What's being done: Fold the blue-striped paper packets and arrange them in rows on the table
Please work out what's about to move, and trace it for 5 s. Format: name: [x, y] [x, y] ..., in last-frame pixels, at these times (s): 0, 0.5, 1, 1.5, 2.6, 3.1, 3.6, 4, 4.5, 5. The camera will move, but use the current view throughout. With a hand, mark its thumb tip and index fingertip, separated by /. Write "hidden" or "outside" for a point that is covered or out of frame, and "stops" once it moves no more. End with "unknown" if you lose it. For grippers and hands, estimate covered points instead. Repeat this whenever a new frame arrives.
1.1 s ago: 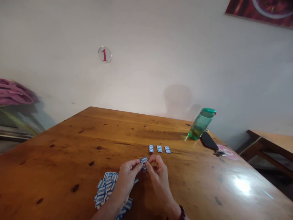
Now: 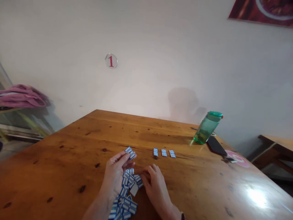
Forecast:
stack of blue-striped paper packets: [130, 153] [131, 153] [134, 156] [143, 165] [147, 166] [147, 167] [147, 167] [148, 166] [146, 166] [146, 163]
blue-striped paper packet: [139, 180] [138, 178] [145, 172] [152, 168] [149, 167] [149, 168] hidden hidden hidden hidden
left hand: [131, 154]/[129, 153] [132, 155]/[130, 153] [136, 156]/[134, 155] [145, 164]/[145, 163] [149, 167]/[149, 166] [149, 166]/[150, 166] [148, 166]/[150, 166] [150, 166]/[151, 166] [147, 165]/[148, 166] [148, 165]/[147, 166]
right hand: [143, 174]/[142, 176] [141, 181]/[141, 179] [143, 169]/[146, 173] [151, 163]/[150, 167] [149, 164]/[152, 168] [149, 164]/[152, 168] [149, 164]/[151, 168] [149, 163]/[150, 168] [147, 165]/[146, 168] [145, 167]/[144, 174]

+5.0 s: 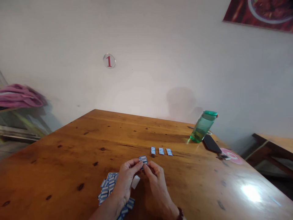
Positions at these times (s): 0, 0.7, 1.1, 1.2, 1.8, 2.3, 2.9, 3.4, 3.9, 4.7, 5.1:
stack of blue-striped paper packets: [143, 161] [118, 149] [116, 148] [115, 148] [116, 148] [116, 148] [139, 162] [143, 167] stops
blue-striped paper packet: hidden hidden hidden hidden hidden [120, 185] [149, 166] [147, 168] [147, 168] [148, 167] hidden
left hand: [145, 163]/[144, 164] [119, 149]/[115, 150] [116, 148]/[113, 150] [116, 148]/[112, 149] [115, 148]/[113, 149] [116, 149]/[114, 149] [141, 161]/[140, 162] [147, 165]/[145, 167] [148, 166]/[147, 167] [147, 164]/[148, 167] [146, 163]/[147, 166]
right hand: [142, 165]/[141, 172] [141, 184]/[126, 179] [131, 180]/[126, 179] [129, 180]/[125, 179] [123, 189]/[120, 182] [124, 188]/[119, 187] [148, 164]/[149, 165] [148, 162]/[151, 167] stops

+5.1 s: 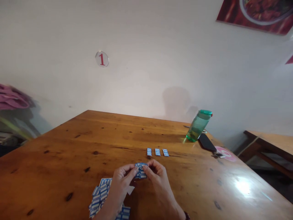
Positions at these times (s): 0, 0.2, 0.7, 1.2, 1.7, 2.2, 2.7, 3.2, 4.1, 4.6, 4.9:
stack of blue-striped paper packets: [141, 170] [141, 171] [139, 171] [105, 150] [107, 151] [109, 151] [110, 151] [111, 152] [129, 162] [134, 166] [135, 168]
blue-striped paper packet: hidden hidden hidden hidden hidden hidden hidden [110, 188] [140, 167] [143, 165] [139, 168]
left hand: [141, 167]/[143, 170] [141, 168]/[143, 170] [140, 169]/[140, 169] [105, 153]/[103, 151] [108, 152]/[105, 151] [108, 153]/[107, 151] [111, 153]/[108, 152] [112, 153]/[109, 152] [131, 161]/[127, 160] [136, 165]/[136, 166] [138, 165]/[138, 167]
right hand: [143, 165]/[146, 170] [143, 166]/[146, 171] [142, 166]/[143, 171] [128, 181]/[124, 184] [120, 192]/[115, 195] [120, 193]/[118, 194] [118, 194]/[115, 196] [115, 197]/[115, 197] [139, 167]/[140, 168] [143, 162]/[143, 167] [141, 164]/[144, 170]

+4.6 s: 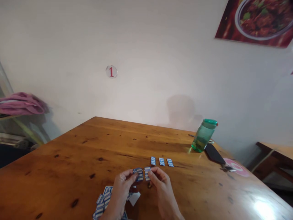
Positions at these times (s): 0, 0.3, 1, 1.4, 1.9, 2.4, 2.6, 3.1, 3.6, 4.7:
stack of blue-striped paper packets: [138, 174] [140, 176] [142, 175] [142, 175] [145, 175] [142, 176] [143, 176] [143, 177] [138, 174] [142, 178]
left hand: [141, 173]/[141, 174] [143, 174]/[143, 175] [145, 176]/[145, 174] [144, 175]/[140, 175] [144, 174]/[144, 176] [143, 176]/[142, 178] [145, 177]/[142, 180] [142, 175]/[143, 177] [140, 173]/[137, 174] [146, 179]/[141, 179]
right hand: [148, 171]/[147, 176] [146, 172]/[148, 179] [145, 173]/[148, 178] [143, 174]/[142, 178] [146, 172]/[146, 177] [144, 174]/[145, 177] [145, 174]/[145, 178] [145, 174]/[146, 178] [149, 171]/[150, 176] [144, 175]/[145, 181]

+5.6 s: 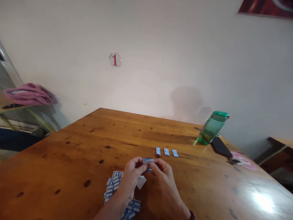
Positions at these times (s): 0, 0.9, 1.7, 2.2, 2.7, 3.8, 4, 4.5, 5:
stack of blue-striped paper packets: [148, 164] [150, 165] [150, 164] [149, 164] [149, 164] [149, 164] [150, 164] [149, 164] [155, 169]
left hand: [150, 164]/[147, 165] [149, 162]/[149, 165] [150, 162]/[149, 165] [150, 163]/[146, 167] [149, 163]/[145, 167] [150, 163]/[148, 167] [151, 164]/[150, 167] [152, 165]/[148, 166] [140, 180]/[144, 180]
right hand: [150, 161]/[148, 165] [152, 162]/[148, 164] [153, 162]/[151, 166] [152, 162]/[151, 166] [153, 161]/[152, 166] [151, 161]/[149, 163] [150, 161]/[148, 164] [151, 162]/[150, 164] [154, 166]/[155, 171]

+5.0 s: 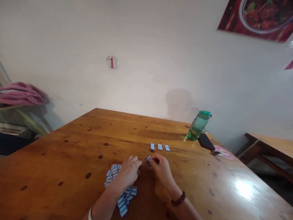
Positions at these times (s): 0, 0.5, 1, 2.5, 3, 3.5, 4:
left hand: [136, 171]/[140, 171] [133, 167]/[137, 155] [135, 170]/[138, 157] [144, 157]/[143, 159] [142, 157]/[142, 155] [146, 157]/[144, 157] [147, 160]/[144, 161]
right hand: [149, 158]/[150, 163] [146, 164]/[144, 167] [146, 164]/[144, 166] [145, 158]/[145, 160] [147, 162]/[145, 165] [147, 157]/[148, 161] [148, 161]/[149, 164]

